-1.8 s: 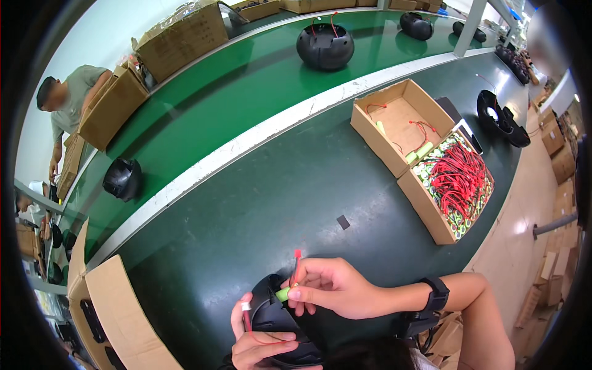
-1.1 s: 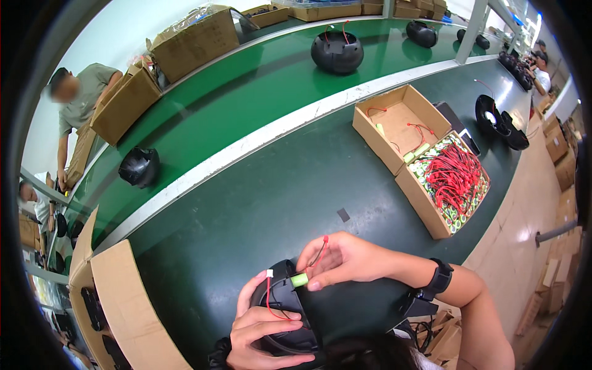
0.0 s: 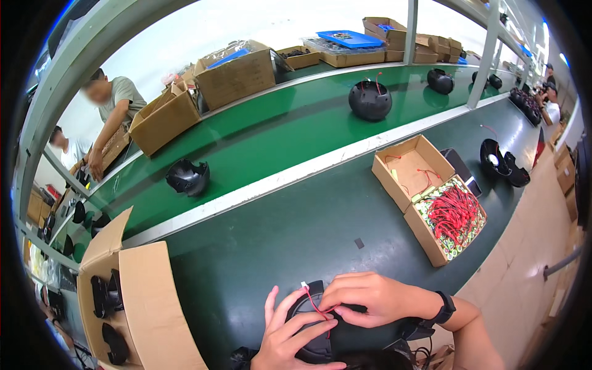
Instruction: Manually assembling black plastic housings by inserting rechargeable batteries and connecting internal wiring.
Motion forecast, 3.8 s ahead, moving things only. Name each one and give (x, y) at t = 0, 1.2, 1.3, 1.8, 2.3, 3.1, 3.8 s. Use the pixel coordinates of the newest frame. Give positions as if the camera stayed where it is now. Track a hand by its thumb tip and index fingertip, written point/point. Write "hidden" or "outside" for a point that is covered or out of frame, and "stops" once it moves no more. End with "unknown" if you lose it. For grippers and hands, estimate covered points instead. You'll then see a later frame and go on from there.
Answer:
black housing half with wired connector: (313, 322) (300, 312) (301, 313) (303, 317) stops
left hand: (341, 358)/(337, 326) (327, 340)/(322, 336) (325, 343)/(319, 338) (321, 343)/(318, 336) (320, 342)/(313, 333) (313, 339)/(306, 328) (314, 339)/(307, 328)
right hand: (336, 310)/(330, 307) (310, 298)/(292, 280) (310, 300)/(291, 282) unknown

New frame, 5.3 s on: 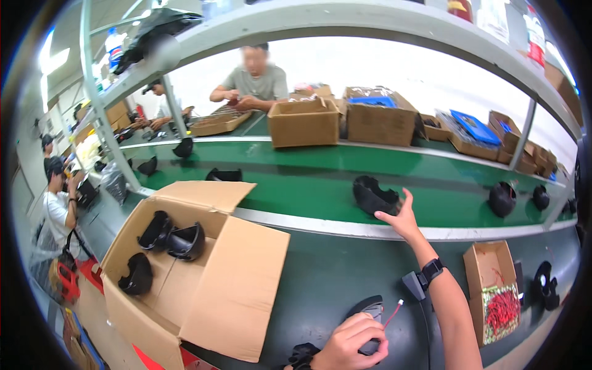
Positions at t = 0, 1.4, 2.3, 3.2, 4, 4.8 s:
black housing half with wired connector: (364, 324) (394, 330) stops
black plastic half shell: (375, 196) (416, 307) (428, 303) (427, 303) stops
left hand: (386, 340)/(383, 338) (401, 333)/(399, 329) (392, 338)/(394, 334) (389, 331)/(391, 328) (396, 333)/(396, 330) (398, 336)/(399, 334)
right hand: (377, 213)/(402, 189) (421, 304)/(400, 293) (412, 306)/(392, 292) (408, 307)/(395, 290) (405, 321)/(401, 290) (409, 315)/(397, 292)

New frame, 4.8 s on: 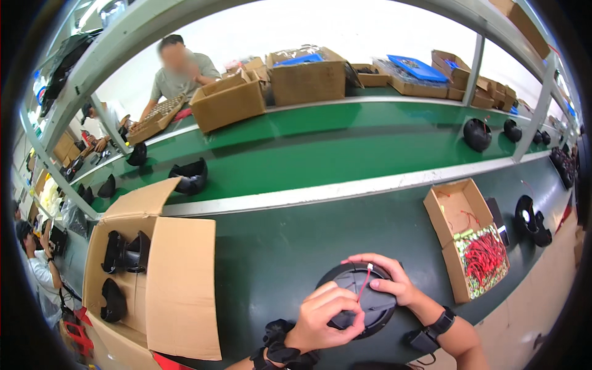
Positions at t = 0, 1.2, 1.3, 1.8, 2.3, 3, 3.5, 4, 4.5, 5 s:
black housing half with wired connector: (353, 302) (353, 305) (354, 304) (346, 304) (334, 318) (337, 130) (350, 130) (366, 130) stops
black plastic half shell: (370, 273) (374, 279) (374, 277) (365, 276) (345, 295) (338, 128) (350, 128) (366, 130) stops
black plastic half shell: (189, 177) (189, 177) (189, 177) (189, 177) (189, 177) (189, 177) (189, 177) (189, 177) (220, 172) (206, 159)
left hand: (362, 311)/(359, 310) (355, 317)/(351, 315) (352, 314)/(348, 313) (329, 295)/(332, 275) (297, 270)/(301, 253) (306, 270)/(303, 270) (314, 278)/(309, 278) (310, 274)/(307, 274) (311, 274)/(307, 274) (312, 265)/(309, 266)
right hand: (370, 284)/(351, 260) (371, 268)/(347, 264) (373, 267)/(346, 261) (378, 270)/(349, 254) (362, 346)/(333, 274) (330, 147)/(352, 116) (343, 143)/(370, 119) (383, 152)/(383, 122) (238, 180)/(234, 147) (219, 179)/(226, 149)

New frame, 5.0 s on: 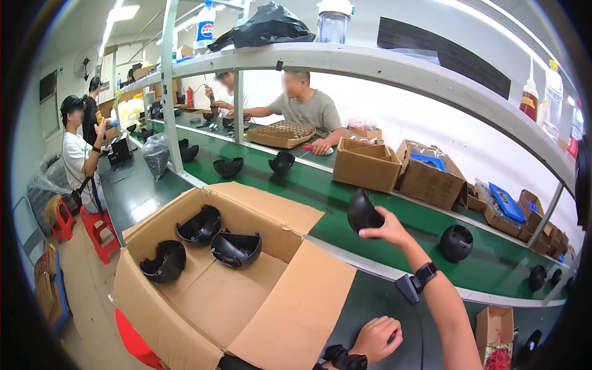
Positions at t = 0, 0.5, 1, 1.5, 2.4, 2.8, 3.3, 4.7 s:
black plastic half shell: (364, 213) (224, 279) (231, 303) (231, 303) hidden hidden hidden hidden
bunch of green batteries with red leads: hidden hidden hidden hidden (485, 326) (474, 329) (473, 347) (461, 332)
left hand: (399, 331)/(396, 331) (395, 338)/(396, 330) (397, 335)/(394, 331) (393, 330)/(391, 332) (361, 312)/(359, 320) (356, 313)/(356, 320) (350, 314)/(349, 321) (348, 316)/(347, 324)
right hand: (361, 234)/(368, 210) (259, 288)/(229, 249) (300, 309)/(285, 277) (494, 348)/(502, 335) (500, 336)/(500, 328) (474, 337)/(472, 322) (473, 351)/(471, 344) (460, 340)/(460, 332)

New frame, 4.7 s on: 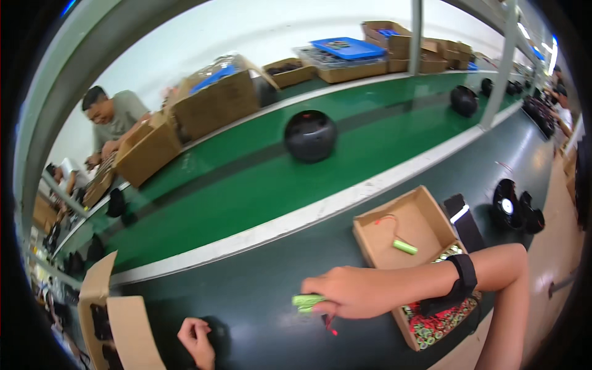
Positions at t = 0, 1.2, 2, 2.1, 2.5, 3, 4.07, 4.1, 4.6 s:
bunch of green batteries with red leads: (308, 302) (332, 289) stops
green battery with red lead: (405, 247) (341, 264) (346, 263) stops
small open cardboard box: (405, 231) (405, 231) (398, 229) (395, 229) (533, 175) hidden hidden hidden hidden
cardboard box full of wired batteries: (439, 312) (439, 312) (439, 312) (439, 312) (439, 312) (439, 312) (439, 312) (439, 312) (436, 295)
left hand: (197, 321)/(204, 328) (195, 314)/(202, 321) (196, 314)/(202, 320) (196, 313)/(202, 320) (219, 317)/(226, 323) (351, 364)/(349, 369) (355, 361)/(352, 365) (356, 362)/(353, 366) outside
right hand: (316, 312)/(314, 296) (344, 269)/(344, 256) (418, 257)/(410, 254) (418, 246)/(409, 241) (556, 210)/(555, 191) unknown

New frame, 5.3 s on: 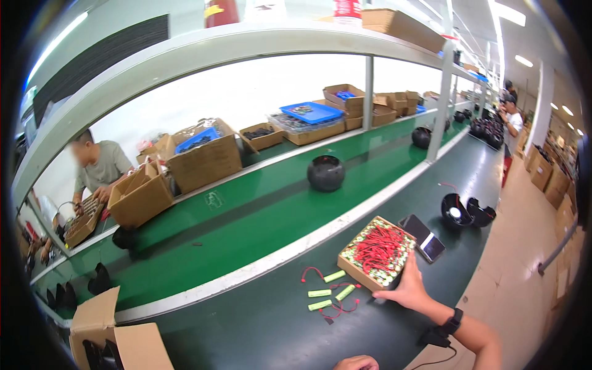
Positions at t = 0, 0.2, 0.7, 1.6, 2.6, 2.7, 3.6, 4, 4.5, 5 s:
cardboard box full of wired batteries: (378, 253) (383, 252) (382, 249) (354, 266) stops
left hand: (375, 368)/(373, 368) (382, 368)/(379, 369) (389, 362)/(383, 366) (266, 331)/(272, 332) (262, 336)/(265, 336) (263, 335)/(265, 336) (262, 335)/(266, 336) stops
right hand: (374, 297)/(413, 249) (397, 293)/(425, 243) (390, 284)/(413, 223) (363, 300)/(360, 261) unknown

